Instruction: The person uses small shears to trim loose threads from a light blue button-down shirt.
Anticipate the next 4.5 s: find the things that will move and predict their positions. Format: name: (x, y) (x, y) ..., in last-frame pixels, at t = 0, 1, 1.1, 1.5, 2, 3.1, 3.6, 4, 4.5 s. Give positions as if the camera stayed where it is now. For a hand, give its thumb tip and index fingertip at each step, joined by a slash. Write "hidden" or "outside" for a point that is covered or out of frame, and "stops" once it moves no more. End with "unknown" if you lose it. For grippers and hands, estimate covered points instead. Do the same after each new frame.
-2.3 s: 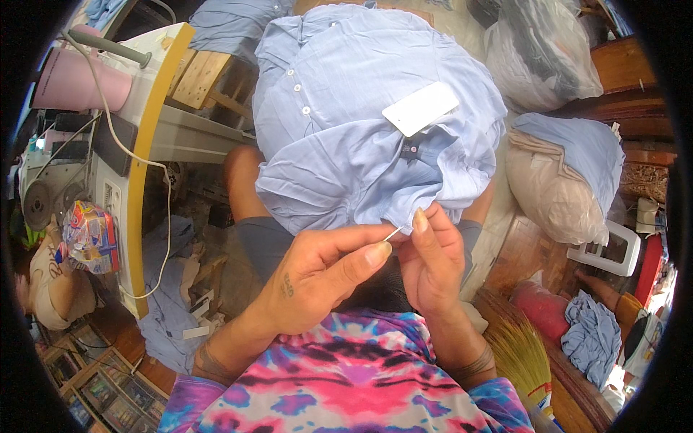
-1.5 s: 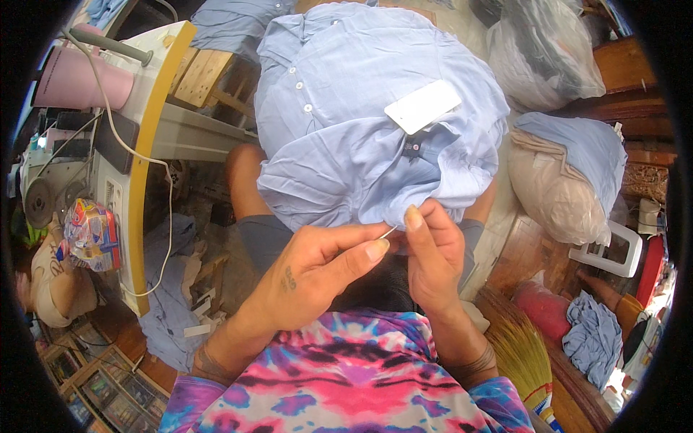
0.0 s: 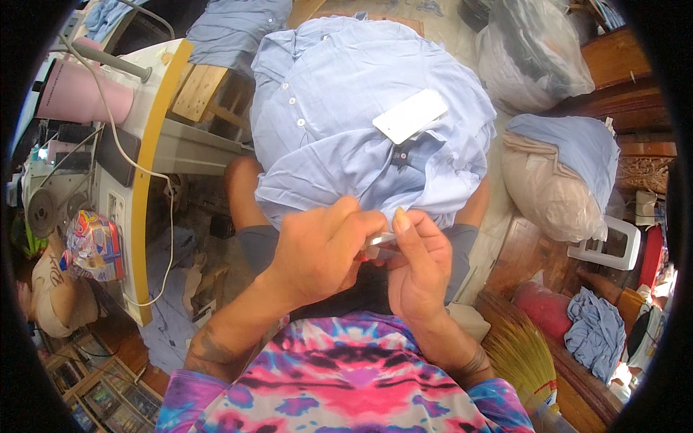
small red-handled thread shears: (374, 241) (382, 239) (388, 237) (398, 241) (389, 241) (373, 216) (379, 224) stops
left hand: (362, 242)/(377, 225) (392, 243)/(400, 236) (385, 241)/(408, 249) (394, 245)/(420, 255) (383, 238)/(412, 259) (363, 212)/(394, 227) (369, 220)/(400, 240) (366, 220)/(397, 242) (364, 216)/(394, 238)
right hand: (405, 216)/(388, 224) (426, 208)/(407, 205) (426, 211)/(407, 207) (427, 209)/(408, 204) (424, 211)/(409, 209) (406, 209)/(399, 216) (417, 201)/(411, 208) (416, 203)/(407, 211) (410, 206)/(400, 208)

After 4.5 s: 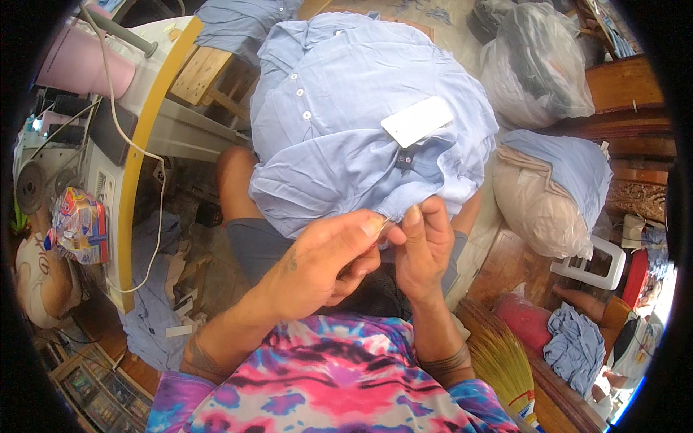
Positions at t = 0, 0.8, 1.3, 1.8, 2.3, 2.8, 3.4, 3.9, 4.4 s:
small red-handled thread shears: (379, 227) (342, 211) (319, 206) (325, 220) (309, 193) (333, 205) (337, 197) (337, 187) (293, 206)
light blue button-down shirt: (368, 179) (367, 177) (368, 175) (362, 179) (360, 177) (355, 172) stops
left hand: (368, 217)/(395, 241) (381, 216)/(375, 209) (349, 207)/(350, 193) (342, 207)/(342, 191) (342, 196)/(346, 192) (326, 213)/(355, 222) (333, 206)/(357, 214) (329, 191)/(346, 202) (328, 197)/(319, 186)
right hand: (412, 211)/(401, 212) (400, 217)/(393, 213) (394, 206)/(381, 205) (368, 210)/(364, 195) (378, 197)/(361, 191) (369, 187)/(361, 176) (361, 191)/(353, 178) (349, 198)/(344, 182) (358, 189)/(351, 179)

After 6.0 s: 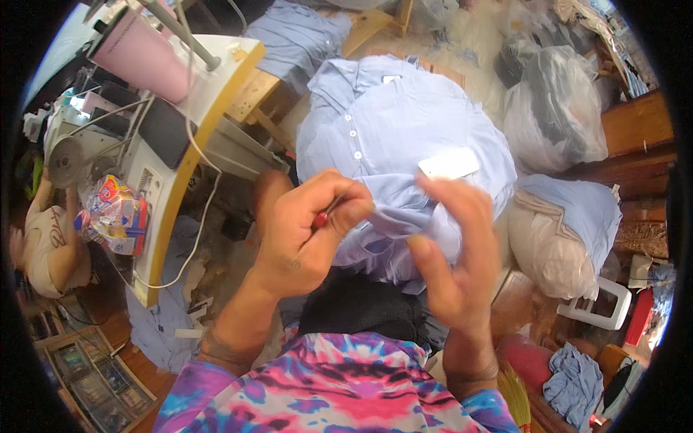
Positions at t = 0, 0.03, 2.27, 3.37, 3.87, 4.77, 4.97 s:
small red-handled thread shears: (326, 214) (323, 217) outside (325, 236) (345, 266) (352, 262) (335, 262)
light blue button-down shirt: (395, 216) (391, 219) (516, 203) (397, 190) (392, 179) stops
left hand: (367, 207)/(363, 208) (365, 204)/(362, 207) (362, 7)/outside (355, 236)/(366, 243) (354, 275)/(365, 248) (364, 275)/(370, 243) (353, 268)/(364, 231)

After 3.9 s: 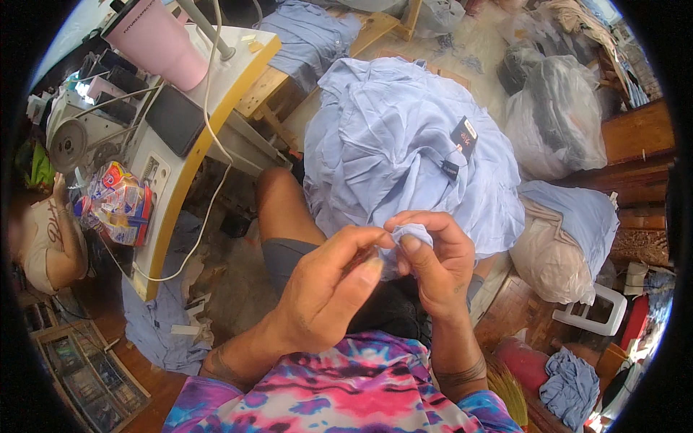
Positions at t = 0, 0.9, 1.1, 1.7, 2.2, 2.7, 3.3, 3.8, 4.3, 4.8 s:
small red-handled thread shears: (363, 258) (370, 254) (353, 254) (378, 247) (386, 272) (392, 272) (393, 278) (385, 244) (399, 252) (386, 262)
light blue button-down shirt: (409, 173) (407, 172) (407, 171) (406, 171) (399, 171) (394, 173) (394, 172) (392, 168) (395, 169) (391, 174)
left hand: (373, 266)/(383, 241) (384, 266)/(387, 236) (373, 259)/(380, 224) (377, 252)/(392, 244) (383, 244)/(409, 262) (391, 249)/(414, 267) (386, 247)/(415, 265) (392, 252)/(398, 249) (402, 259)/(402, 246) (400, 267)/(399, 257)
right hand: (406, 239)/(402, 223) (396, 248)/(395, 229) (394, 243)/(399, 225) (403, 239)/(410, 223) (407, 243)/(418, 229) (410, 243)/(422, 233) (415, 242)/(426, 236) (421, 245)/(418, 233) (438, 238)/(426, 231) (436, 239)/(423, 231)

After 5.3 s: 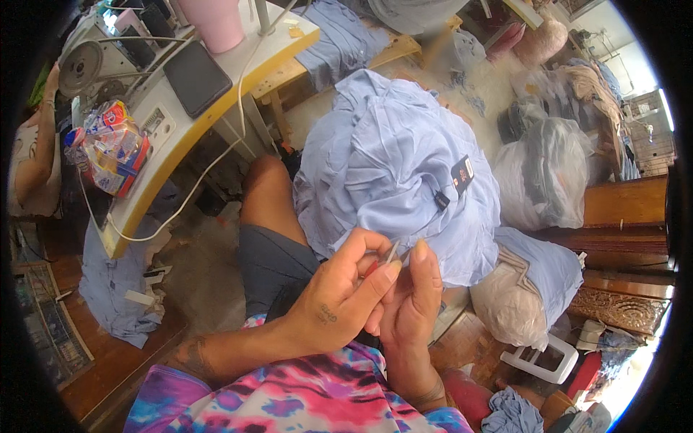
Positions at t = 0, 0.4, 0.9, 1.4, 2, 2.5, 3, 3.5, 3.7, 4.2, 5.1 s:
small red-handled thread shears: (380, 263) (378, 250) (393, 248) (390, 230) (382, 195) (366, 219) (358, 249) (362, 241) (358, 248) (362, 257) (365, 227)
light blue button-down shirt: (396, 189) (406, 185) (414, 180) (413, 183) (429, 190) (430, 198) (430, 201) (425, 200) (425, 199) (422, 197) (421, 195)
left hand: (389, 270)/(388, 259) (391, 261)/(392, 249) (398, 255)/(400, 248) (400, 243)/(396, 230) (394, 217)/(402, 193) (393, 243)/(392, 237) (386, 250)/(396, 238) (388, 256)/(387, 255) (388, 261)/(387, 256) (383, 265)/(387, 254) (392, 249)/(388, 252)
right hand: (422, 251)/(403, 249) (422, 244)/(399, 248) (426, 240)/(406, 236) (438, 235)/(421, 243) (407, 241)/(396, 225) (423, 249)/(413, 232) (408, 260)/(401, 252) (407, 271)/(401, 263) (416, 269)/(403, 262) (415, 263)/(399, 262) (397, 269)/(408, 250)

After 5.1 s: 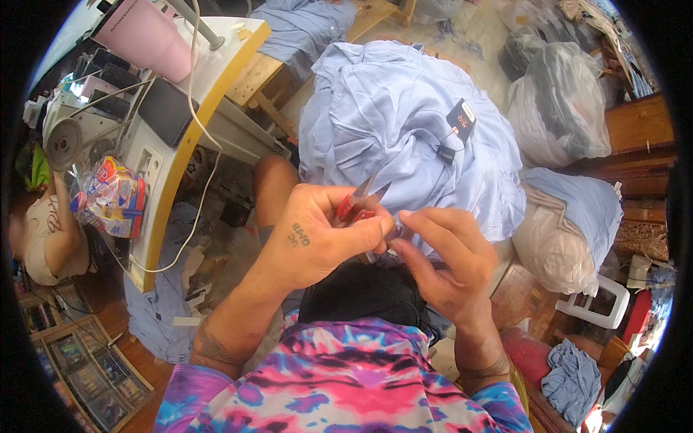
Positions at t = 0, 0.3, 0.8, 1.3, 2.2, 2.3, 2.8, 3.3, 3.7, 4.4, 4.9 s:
small red-handled thread shears: (355, 205) (348, 221) (351, 229) (363, 248) (357, 262) (357, 262) (349, 263) (347, 262) (353, 258) (357, 246) (354, 244)
left hand: (389, 222)/(388, 225) (383, 232)/(386, 218) (375, 240)/(379, 231) (367, 254)/(380, 233) (355, 267)/(376, 243) (354, 268)/(373, 244) (349, 270)/(368, 245) (346, 272)/(364, 250) (351, 267)/(365, 248) (390, 275)/(392, 260) (383, 264)/(382, 258)
right hand: (405, 242)/(409, 219) (408, 239)/(409, 221) (410, 242)/(409, 229) (405, 247)/(409, 236) (404, 253)/(405, 241) (402, 254)/(404, 243) (399, 251)/(419, 250) (397, 253)/(422, 258) (394, 252)/(437, 242) (404, 265)/(435, 237) (398, 266)/(403, 254)

